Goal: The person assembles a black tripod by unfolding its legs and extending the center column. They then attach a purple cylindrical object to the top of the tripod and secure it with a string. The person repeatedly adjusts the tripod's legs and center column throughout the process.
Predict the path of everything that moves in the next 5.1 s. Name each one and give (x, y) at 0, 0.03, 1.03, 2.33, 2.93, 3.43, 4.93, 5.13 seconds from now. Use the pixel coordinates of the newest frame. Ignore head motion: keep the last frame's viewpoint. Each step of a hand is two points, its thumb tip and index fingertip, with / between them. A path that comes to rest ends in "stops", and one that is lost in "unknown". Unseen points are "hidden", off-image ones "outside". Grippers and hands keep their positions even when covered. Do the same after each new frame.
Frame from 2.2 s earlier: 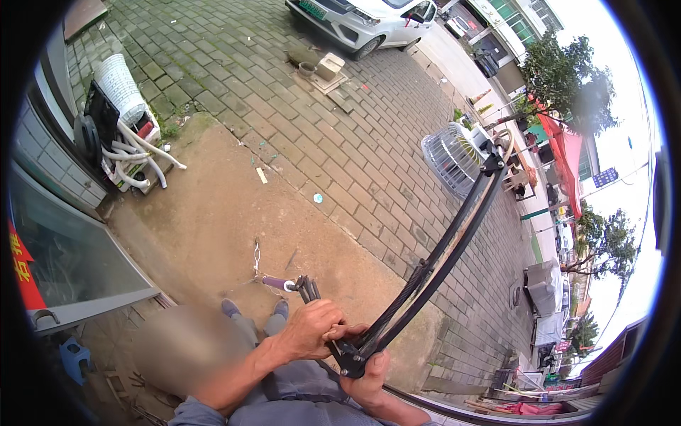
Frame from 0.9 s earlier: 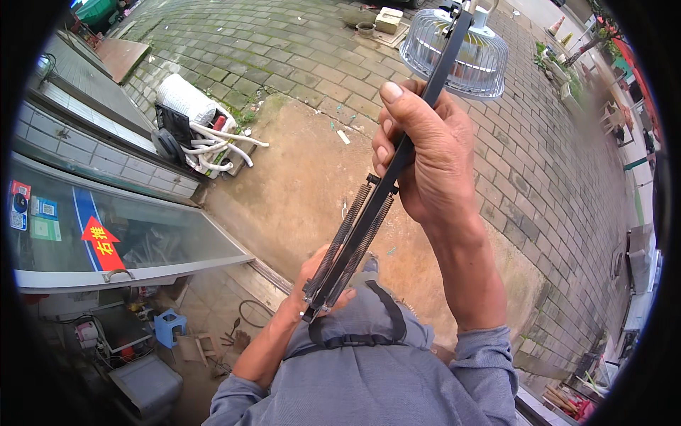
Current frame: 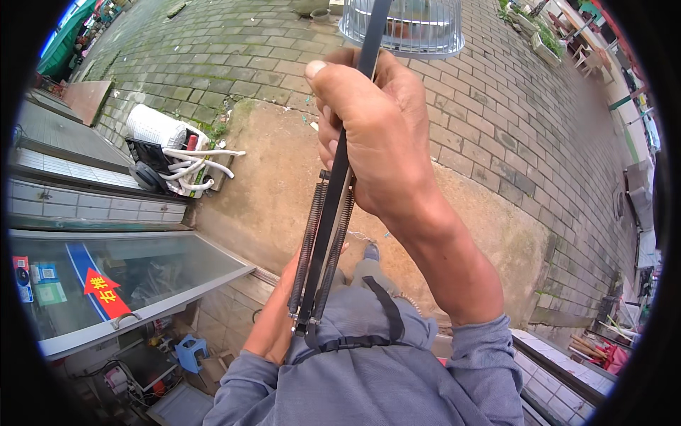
black swing-arm lamp with purple stand: (335, 208) (335, 208) (359, 210) (381, 97) (372, 92) (369, 90) (358, 69) (346, 72)
left hand: (345, 254)/(338, 236) (345, 253)/(339, 236) (339, 228)/(340, 225) (340, 242)/(338, 234) (345, 216)/(340, 223) (340, 222)/(337, 227) (339, 226)/(337, 226) (335, 229)/(333, 230)
right hand: (311, 69)/(325, 74) (309, 70)/(323, 75) (327, 56)/(345, 64) outside (372, 29)/(381, 35) (370, 34)/(374, 38) (417, 262)/(414, 266) (415, 259)/(413, 264)

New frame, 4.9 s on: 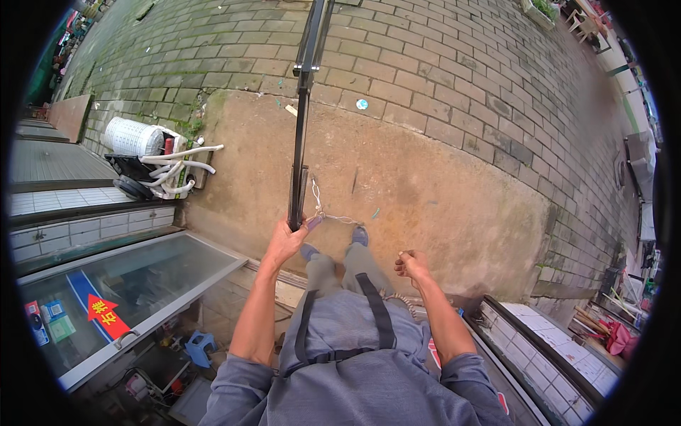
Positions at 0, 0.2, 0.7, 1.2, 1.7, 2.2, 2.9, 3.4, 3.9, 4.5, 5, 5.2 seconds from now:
black swing-arm lamp with purple stand: (309, 51) (294, 58) (324, 40) (261, 74) (280, 66) (299, 69) (310, 72) (312, 74) (316, 70) (322, 78) (328, 88) (336, 90)
left hand: (306, 227)/(304, 227) (301, 232)/(300, 233) (314, 219)/(312, 220) (290, 238)/(290, 238) (298, 233)/(295, 233) (303, 234)/(295, 217) (307, 216)/(303, 219) (310, 214)/(306, 219) (312, 213)/(308, 215) (312, 217)/(310, 220) stops
right hand: (400, 252)/(398, 256) (398, 249)/(396, 253) (403, 253)/(402, 256) (408, 256)/(406, 259) (414, 249)/(412, 252) (399, 256)/(397, 259) (371, 204)/(370, 207) (331, 3)/(326, 25) (308, 7)/(315, 24) (307, 1)/(315, 14) (317, 3)/(318, 23) (326, 7)/(327, 24)

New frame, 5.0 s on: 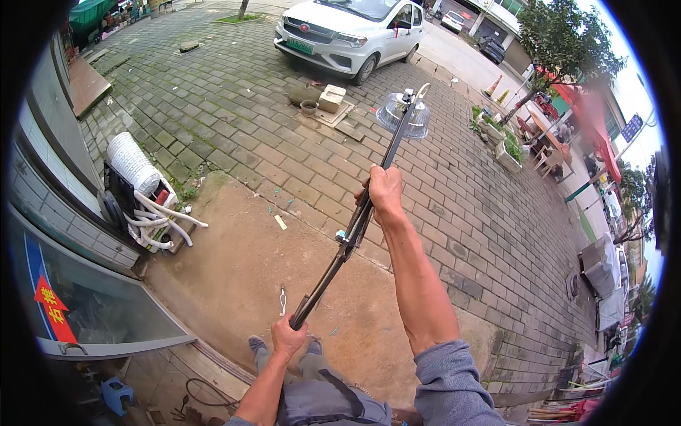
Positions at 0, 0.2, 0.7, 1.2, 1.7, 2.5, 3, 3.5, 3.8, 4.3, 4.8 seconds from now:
black swing-arm lamp with purple stand: (355, 226) (361, 229) (360, 237) (354, 247) (350, 273) (355, 269) (352, 312) (349, 313) (351, 296) (358, 307) (396, 314)
left hand: (304, 321)/(298, 323) (305, 321)/(298, 324) (304, 331)/(298, 331) (302, 340)/(295, 339) (301, 354)/(295, 355) (304, 350)/(297, 350) (301, 347)/(293, 343) (303, 342)/(297, 337) (304, 335)/(298, 326) (301, 340)/(296, 329) (304, 343)/(299, 331)
right hand: (375, 165)/(370, 179) (380, 171)/(375, 182) (378, 180)/(374, 192) (397, 147)/(388, 162) (359, 205)/(357, 210) (356, 211)/(357, 218) (364, 219)/(363, 228) (342, 229)/(342, 237) (346, 218)/(346, 225) (347, 223)/(347, 229) (359, 228)/(355, 232)

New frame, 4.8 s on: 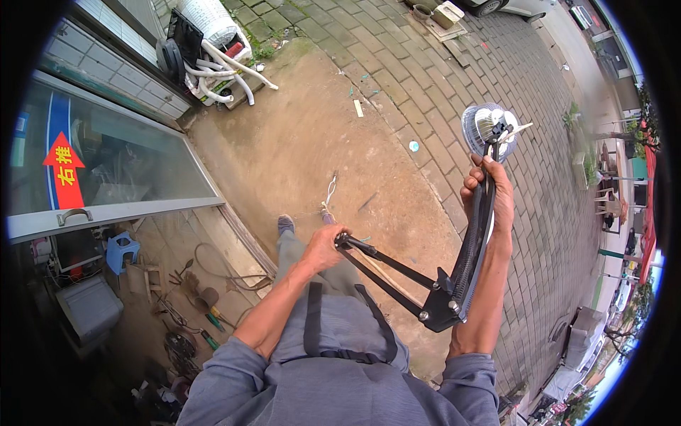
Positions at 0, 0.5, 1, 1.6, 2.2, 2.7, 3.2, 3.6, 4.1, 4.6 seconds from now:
black swing-arm lamp with purple stand: (468, 266) (480, 282) (497, 262) (495, 270) (493, 250) (437, 228) (368, 177) (402, 165) (364, 177) (394, 191)
left hand: (349, 250)/(349, 234) (346, 251)/(346, 233) (344, 239)/(350, 235) (349, 237)/(347, 236) (337, 245)/(354, 229) (341, 249)/(353, 226) (338, 235)/(340, 221) (352, 234)/(346, 228) (331, 236)/(337, 223) (335, 233)/(334, 226)
right hand: (488, 156)/(476, 157) (501, 160)/(485, 157) (500, 154)/(483, 154) (501, 155)/(482, 152) (495, 142)/(479, 147) (494, 146)/(470, 152) (454, 221)/(443, 220) (437, 253)/(428, 252) (427, 241)/(417, 240) (438, 242)/(419, 217)

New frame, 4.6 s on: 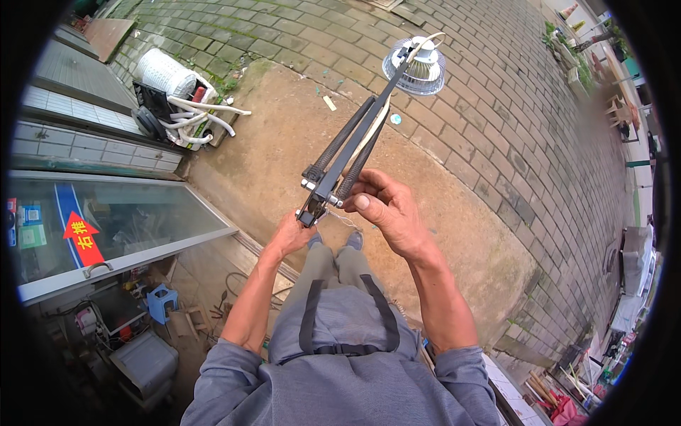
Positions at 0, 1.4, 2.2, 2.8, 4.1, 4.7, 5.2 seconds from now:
black swing-arm lamp with purple stand: (338, 165) (386, 159) (347, 138) (328, 133) (288, 164) (285, 145) (313, 147)
left hand: (313, 223)/(312, 217) (320, 233)/(312, 207) (326, 233)/(320, 220) (326, 233)/(320, 213) (282, 272)/(277, 264) (292, 258)/(286, 246) (330, 233)/(322, 222)
right hand: (354, 196)/(346, 179) (304, 190)/(333, 147) (249, 206)/(271, 154) (220, 179)/(255, 146) (253, 223)/(271, 203) (256, 205)/(270, 186) (256, 218)/(272, 177)

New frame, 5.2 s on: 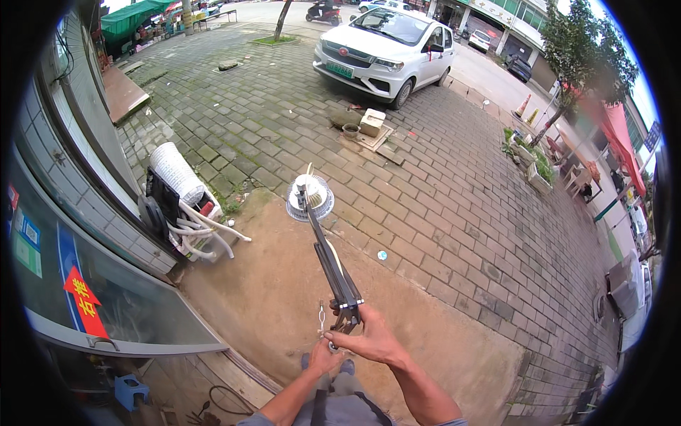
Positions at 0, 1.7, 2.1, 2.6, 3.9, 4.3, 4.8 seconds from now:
black swing-arm lamp with purple stand: (340, 282) (385, 269) (417, 257) (435, 262) (358, 256) (351, 260) (358, 263)
left hand: (342, 353)/(333, 344) (347, 345)/(347, 338) (344, 343)/(349, 334) (337, 334)/(349, 324) (332, 325)/(322, 305) (355, 307)/(343, 287) (354, 291)/(346, 299)
right hand: (331, 333)/(338, 304) (342, 315)/(347, 313) (363, 293)/(373, 292) (380, 278)/(394, 282) (400, 289)/(399, 275) (435, 237)/(412, 247) (411, 219)/(405, 228)

